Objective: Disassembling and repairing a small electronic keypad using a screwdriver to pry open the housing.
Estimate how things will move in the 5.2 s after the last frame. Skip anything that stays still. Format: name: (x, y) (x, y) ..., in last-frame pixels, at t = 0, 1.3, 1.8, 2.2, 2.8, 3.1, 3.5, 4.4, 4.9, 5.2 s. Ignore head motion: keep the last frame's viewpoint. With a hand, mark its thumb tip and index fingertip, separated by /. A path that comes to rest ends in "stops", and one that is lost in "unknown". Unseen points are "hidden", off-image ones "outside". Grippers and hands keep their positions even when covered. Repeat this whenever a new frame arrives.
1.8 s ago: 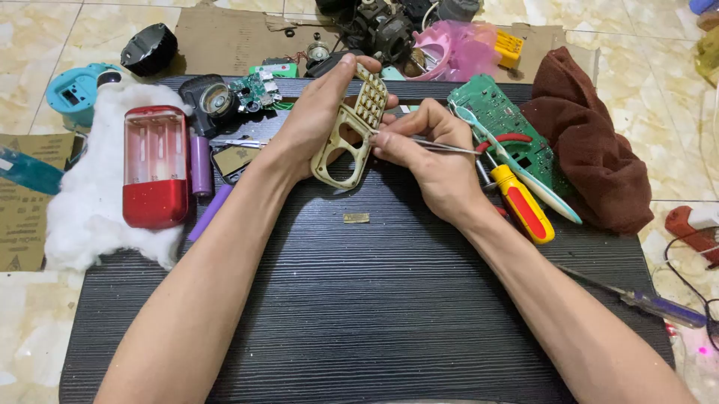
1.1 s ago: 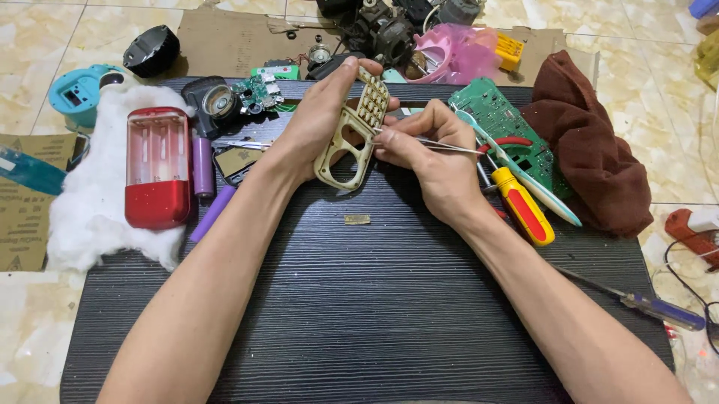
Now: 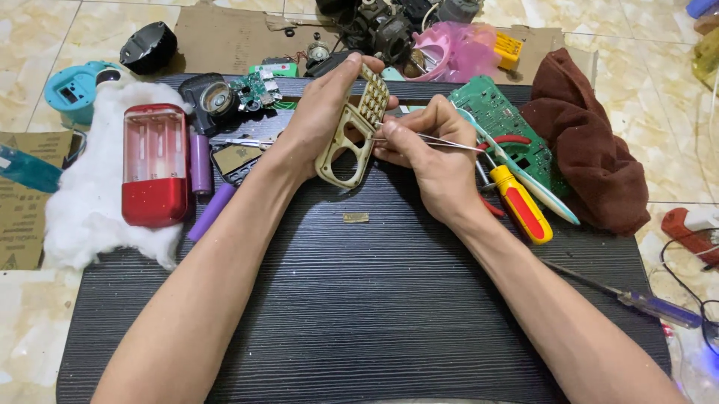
right hand: (391, 126)/(409, 132) (375, 147)/(386, 141) (379, 142)/(393, 147) (379, 140)/(394, 146) (382, 136)/(401, 139) (383, 136)/(402, 140) (382, 136)/(401, 141) (383, 133)/(399, 139) stops

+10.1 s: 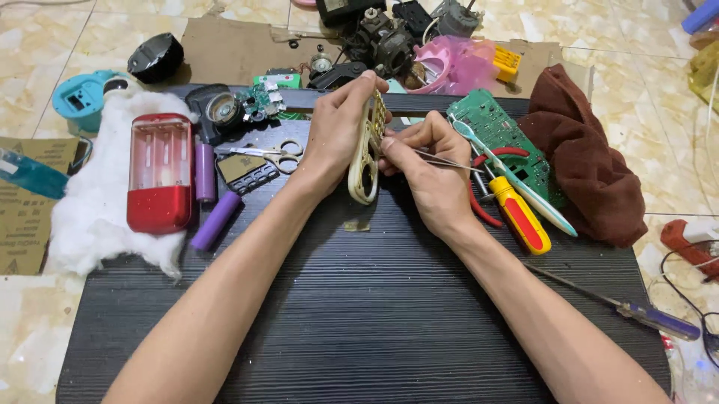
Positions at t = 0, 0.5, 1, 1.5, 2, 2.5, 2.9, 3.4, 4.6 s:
left hand: (370, 79)/(390, 96) (372, 78)/(392, 93) (369, 78)/(390, 92) (371, 78)/(392, 93) (368, 78)/(390, 93) (368, 78)/(388, 95) (368, 77)/(390, 93) (369, 77)/(392, 94) (366, 85)/(390, 76)

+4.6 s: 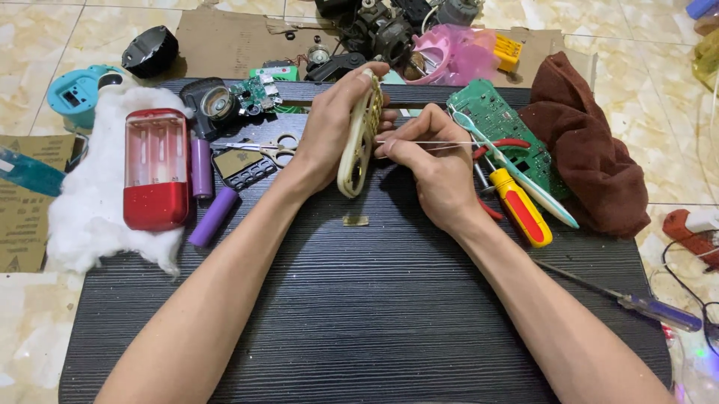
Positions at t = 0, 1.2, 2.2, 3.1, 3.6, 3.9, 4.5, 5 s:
left hand: (365, 78)/(390, 69) (364, 80)/(396, 80) (352, 75)/(387, 65) (364, 64)/(397, 63) (375, 67)/(403, 73) (377, 68)/(405, 75) (376, 67)/(403, 75) (340, 68)/(379, 66)
right hand: (391, 147)/(408, 143) (378, 150)/(392, 159) (392, 142)/(409, 144) (389, 144)/(402, 148) (392, 144)/(411, 149) (393, 144)/(413, 150) (388, 152)/(409, 160) (398, 131)/(411, 131)

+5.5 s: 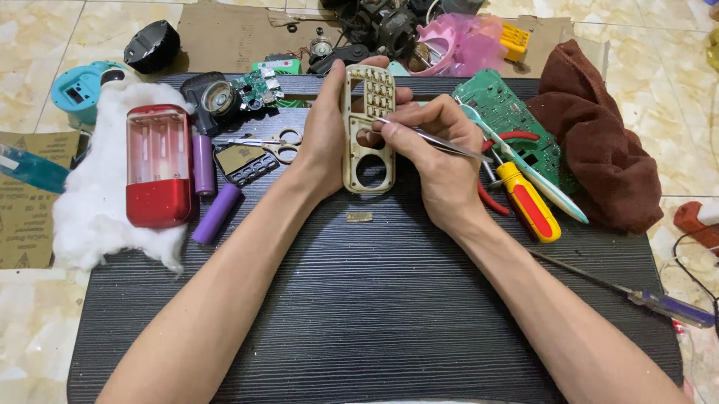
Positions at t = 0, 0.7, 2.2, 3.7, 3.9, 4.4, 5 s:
cream plastic keypad housing: (370, 129) (377, 132) (365, 141) (367, 148) (365, 146) (369, 150) (355, 142)
metal tweezers: (431, 138) (436, 136) (455, 127) (445, 135) stops
left hand: (337, 62)/(387, 55) (339, 67)/(387, 57) (381, 92)/(384, 74) (381, 100)/(379, 87) (382, 98)/(380, 86) (384, 103)/(381, 93) (365, 88)/(393, 84)
right hand: (392, 130)/(405, 127) (392, 122)/(403, 122) (421, 117)/(420, 112) (404, 126)/(416, 129) (412, 118)/(426, 121) (412, 116)/(424, 120) (399, 132)/(404, 128)

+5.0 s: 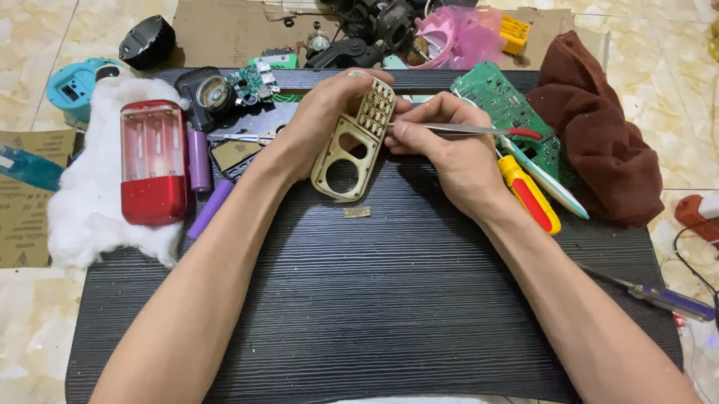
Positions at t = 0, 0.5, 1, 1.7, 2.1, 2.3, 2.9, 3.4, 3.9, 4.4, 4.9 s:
metal tweezers: (448, 128) (455, 117) (435, 99) (439, 97) (439, 97) (439, 98) (437, 98) (434, 99) (440, 95) (437, 98) (427, 103)
left hand: (365, 83)/(394, 79) (349, 72)/(392, 77) (362, 60)/(400, 92) (370, 77)/(399, 105) (369, 78)/(398, 105) (368, 76)/(397, 106) (371, 79)/(398, 109) (368, 79)/(397, 104) (370, 81)/(396, 105) (366, 69)/(395, 101) (365, 70)/(393, 104)
right hand: (400, 128)/(405, 124) (424, 111)/(422, 108) (423, 98)/(423, 100) (413, 102)/(414, 108) (417, 102)/(417, 105) (411, 104)/(409, 115) (411, 107)/(407, 115) (409, 106)/(407, 114) (416, 100)/(413, 106) (407, 110)/(401, 119) (400, 114)/(397, 123)

